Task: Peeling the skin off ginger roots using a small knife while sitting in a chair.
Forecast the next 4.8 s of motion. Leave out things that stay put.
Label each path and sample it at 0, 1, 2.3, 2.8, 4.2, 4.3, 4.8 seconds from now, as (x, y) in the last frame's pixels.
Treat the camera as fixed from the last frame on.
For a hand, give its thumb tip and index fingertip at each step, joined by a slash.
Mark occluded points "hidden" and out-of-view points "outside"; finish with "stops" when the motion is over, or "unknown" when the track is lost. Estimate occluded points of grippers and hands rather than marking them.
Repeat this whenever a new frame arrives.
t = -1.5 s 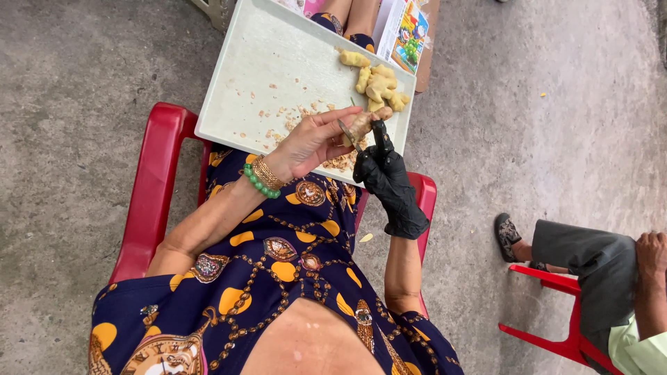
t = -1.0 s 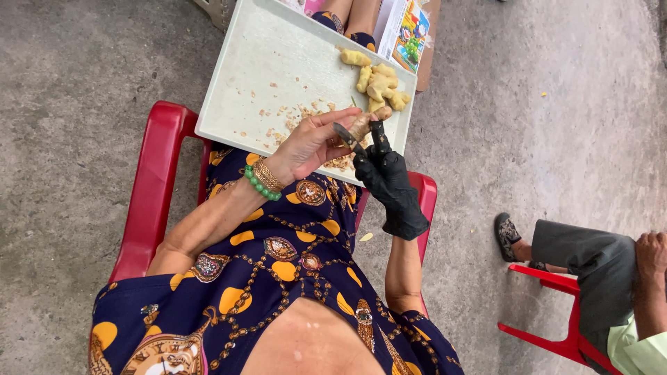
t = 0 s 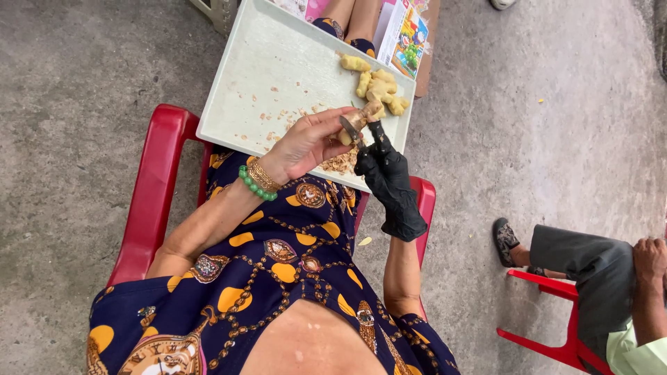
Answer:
small knife: (356, 139) (365, 131) (355, 138) (379, 134) (361, 135) (385, 136) (347, 150)
left hand: (345, 121)/(355, 109) (344, 128)/(355, 122) (345, 125)/(353, 115) (339, 117)/(348, 110) (339, 115)/(346, 102) (338, 114)/(345, 100) (343, 124)/(354, 108)
right hand: (352, 158)/(364, 135) (368, 153)/(376, 132) (351, 153)/(363, 142) (378, 147)/(389, 145) (391, 157)/(385, 144) (393, 159)/(386, 141) (364, 159)/(365, 139)

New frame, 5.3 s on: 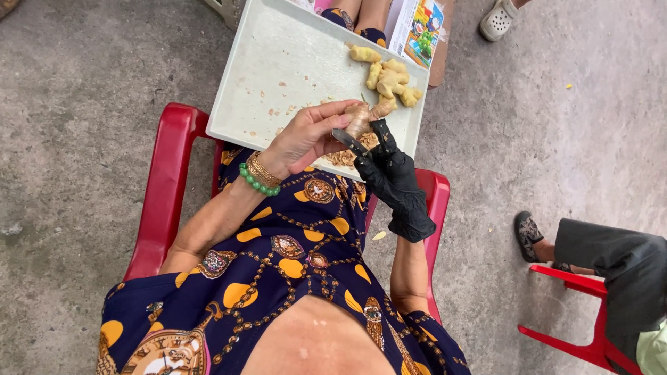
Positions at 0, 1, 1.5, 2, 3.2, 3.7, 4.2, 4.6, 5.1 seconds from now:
knobby ginger root: (363, 119) (368, 119) (364, 117) (363, 118) (363, 117) (358, 107) (358, 110) (352, 104) (352, 108)
small knife: (352, 144) (359, 142) (359, 140) (360, 143) (360, 136) (361, 135) (387, 131) (363, 133) (353, 134)
left hand: (349, 118)/(360, 103) (352, 120)/(361, 106) (351, 121)/(360, 106) (351, 120)/(358, 103) (351, 122)/(355, 102) (348, 117)/(350, 92) stops
right hand: (353, 162)/(366, 139) (354, 156)/(365, 142) (359, 159)/(372, 135) (357, 158)/(369, 138) (363, 156)/(373, 130) (384, 158)/(376, 127) (386, 143)/(382, 122) (369, 146)/(383, 119) (355, 149)/(371, 113)

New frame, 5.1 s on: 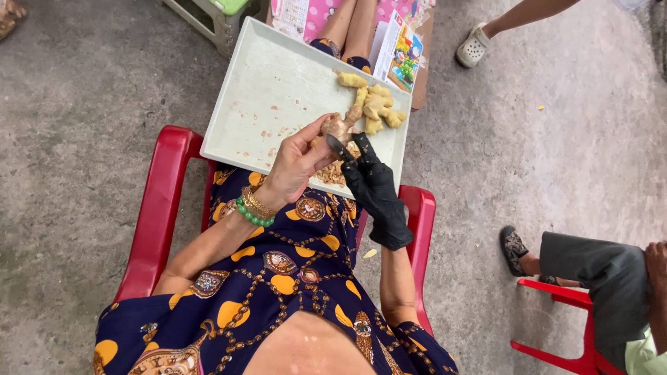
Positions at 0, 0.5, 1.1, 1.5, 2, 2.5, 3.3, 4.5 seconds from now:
small knife: (342, 151) (336, 129) (364, 138) (347, 143) (350, 145) (379, 137) (348, 143) (347, 151)
left hand: (333, 140)/(335, 114) (332, 139)/(333, 110) (337, 123)/(343, 104) (335, 132)/(344, 112) (336, 135)/(345, 115) (333, 135)/(337, 109) (339, 136)/(338, 105) (338, 142)/(338, 109)
right hand: (344, 164)/(359, 132) (338, 155)/(343, 141) (369, 159)/(366, 143) (338, 156)/(357, 150) (341, 160)/(357, 147) (379, 166)/(379, 150) (342, 157)/(352, 136) (344, 169)/(351, 146)

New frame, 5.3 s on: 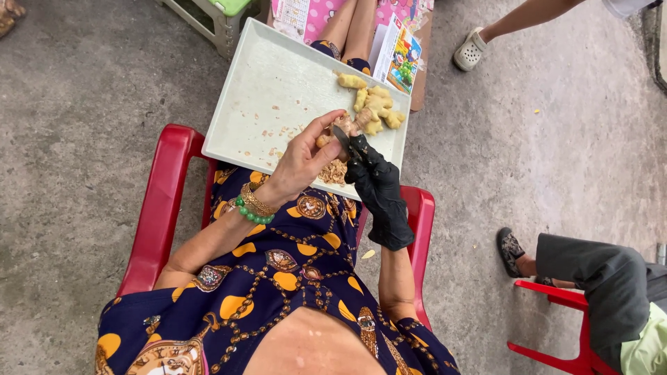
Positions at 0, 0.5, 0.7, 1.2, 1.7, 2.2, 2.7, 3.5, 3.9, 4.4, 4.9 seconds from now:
small knife: (348, 146) (346, 134) (367, 135) (351, 146) (353, 140) (371, 149) (350, 146) (358, 151) (364, 145) (368, 153) (356, 154)
right hand: (350, 166)/(360, 140) (353, 155)/(355, 132) (366, 149)/(363, 133) (358, 165)/(362, 141) (349, 157)/(355, 147) (365, 158)/(365, 140) (354, 166)/(360, 142) (366, 170)/(364, 145) (379, 170)/(368, 148) (368, 168)/(363, 155) (366, 168)/(357, 148)

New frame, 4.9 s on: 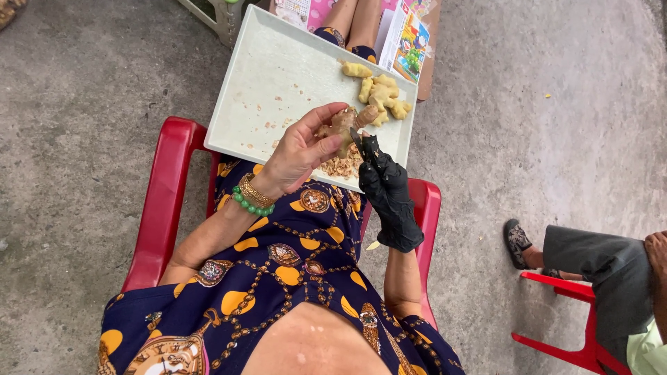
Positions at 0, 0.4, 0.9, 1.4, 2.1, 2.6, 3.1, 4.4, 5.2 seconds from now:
small knife: (361, 146) (367, 142) (352, 149) (362, 145) (353, 148) (359, 143) (353, 142) (372, 132) (357, 132)
left hand: (342, 138)/(344, 105) (342, 140)/(347, 107) (344, 144)/(344, 111) (346, 146)/(354, 115) (346, 142)/(343, 111) (345, 143)/(348, 114) (344, 142)/(340, 113) (328, 124)/(346, 104) (331, 130)/(341, 101)
right hand: (371, 161)/(362, 140) (386, 170)/(369, 143) (369, 169)/(364, 147) (377, 177)/(367, 143) (365, 165)/(359, 149) (362, 170)/(362, 146) (363, 165)/(361, 135) (377, 156)/(373, 137) (360, 161)/(358, 136)

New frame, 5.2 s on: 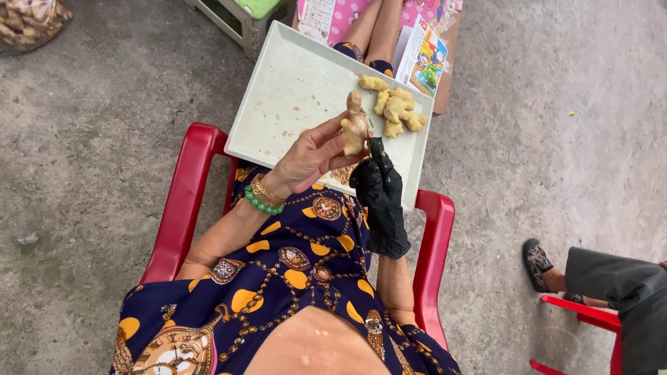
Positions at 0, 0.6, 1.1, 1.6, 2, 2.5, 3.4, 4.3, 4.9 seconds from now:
knobby ginger root: (355, 126) (348, 124) (344, 130) (345, 131) (340, 127) (350, 126) (356, 128) stops
small knife: (370, 141) (354, 151) (361, 160) (344, 162) (363, 157) (356, 157) (371, 149) (358, 161) (359, 157)
left hand: (345, 138)/(355, 110) (349, 150)/(347, 104) (346, 153)/(343, 101) (347, 169)/(344, 108) (338, 149)/(343, 98) (352, 154)/(346, 104) (350, 147)/(355, 112) (349, 156)/(361, 118) (352, 156)/(361, 118)
right hand: (372, 168)/(371, 145) (370, 170)/(365, 153) (366, 182)/(362, 159) (348, 187)/(353, 161) (378, 169)/(368, 152) (360, 164)/(361, 147) (378, 171)/(373, 151) (377, 172)/(372, 149) (357, 176)/(365, 145)

